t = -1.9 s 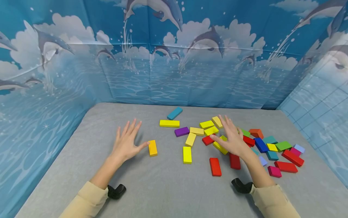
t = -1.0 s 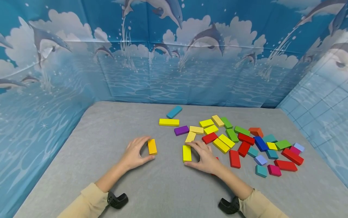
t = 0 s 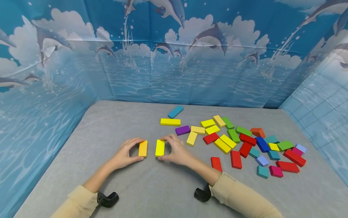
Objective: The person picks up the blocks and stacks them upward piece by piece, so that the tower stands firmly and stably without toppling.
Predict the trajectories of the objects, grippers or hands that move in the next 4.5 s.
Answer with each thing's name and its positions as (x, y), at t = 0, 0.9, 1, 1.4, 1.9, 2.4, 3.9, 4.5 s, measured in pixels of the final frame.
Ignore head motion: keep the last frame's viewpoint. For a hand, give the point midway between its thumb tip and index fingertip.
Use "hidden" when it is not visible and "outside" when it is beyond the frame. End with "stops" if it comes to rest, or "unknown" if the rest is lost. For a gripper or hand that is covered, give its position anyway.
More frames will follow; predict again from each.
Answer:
yellow block: (160, 148) (145, 150) stops
purple block: (183, 130) (183, 130) (183, 130) (183, 130) (183, 130) (183, 130) (181, 138) (164, 146)
pale yellow block: (191, 139) (191, 139) (191, 139) (191, 139) (191, 139) (191, 139) (191, 138) (179, 145)
left hand: (150, 149) (144, 151) (144, 151) (143, 150) (162, 137) (187, 135) (187, 138) (170, 146)
right hand: (164, 149) (150, 151) (150, 151) (150, 151) (180, 139) (197, 139) (198, 139) (184, 146)

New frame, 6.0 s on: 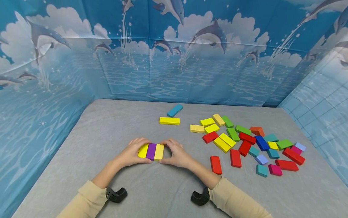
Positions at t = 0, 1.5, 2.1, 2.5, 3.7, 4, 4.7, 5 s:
pale yellow block: (197, 128) (196, 129) (159, 133) (145, 135) (142, 139) stops
left hand: (157, 152) (141, 154) stops
right hand: (165, 153) (203, 129) (167, 134) (153, 136) (151, 138) (159, 133) (220, 138) (227, 145)

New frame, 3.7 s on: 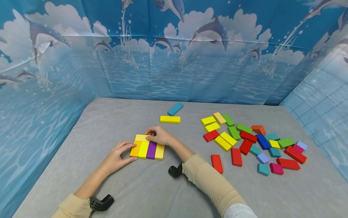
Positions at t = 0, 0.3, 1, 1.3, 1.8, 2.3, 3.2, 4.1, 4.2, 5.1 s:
yellow block: (222, 144) (222, 144) (222, 144) (222, 143) (219, 146) (199, 139) (160, 136) (157, 138) stops
right hand: (151, 137) (159, 132) (221, 137) (228, 144) (227, 147) (205, 140) (167, 136) (164, 137) (164, 138) (214, 131)

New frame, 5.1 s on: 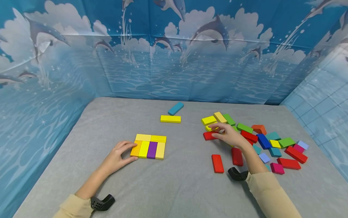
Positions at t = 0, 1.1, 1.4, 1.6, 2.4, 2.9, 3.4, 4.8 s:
red block: (210, 136) (200, 135) (177, 146) (160, 153) (137, 161) stops
red block: (217, 163) (217, 163) (217, 163) (217, 163) (217, 163) (217, 163) (217, 163) (197, 160)
right hand: (215, 131) (210, 137) (187, 147) (170, 153) (148, 161) (148, 161) (173, 152) (205, 159)

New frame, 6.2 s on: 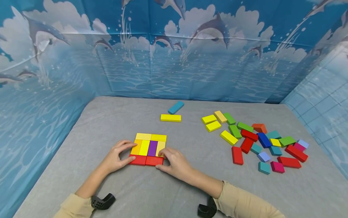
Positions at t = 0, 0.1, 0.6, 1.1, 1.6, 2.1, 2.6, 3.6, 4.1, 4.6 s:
yellow block: (213, 126) (213, 126) (213, 126) (213, 126) (211, 126) (163, 137) (141, 145) stops
right hand: (162, 162) (162, 162) (193, 130) (219, 125) (215, 126) (169, 138) (147, 146) (202, 118) (214, 119) (210, 120)

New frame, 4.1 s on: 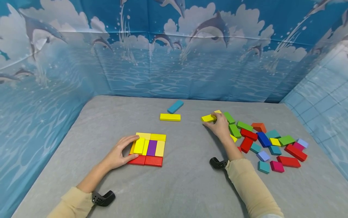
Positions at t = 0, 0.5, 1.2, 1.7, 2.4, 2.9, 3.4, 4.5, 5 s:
yellow block: (208, 119) (205, 119) (159, 147) (156, 147) stops
long yellow block: (170, 117) (170, 117) (170, 117) (170, 117) (170, 117) (171, 117) (161, 125) (148, 140) (148, 140)
right hand: (213, 118) (210, 119) (165, 147) (162, 148) (180, 118) (182, 117) (174, 126) (160, 145) (160, 146)

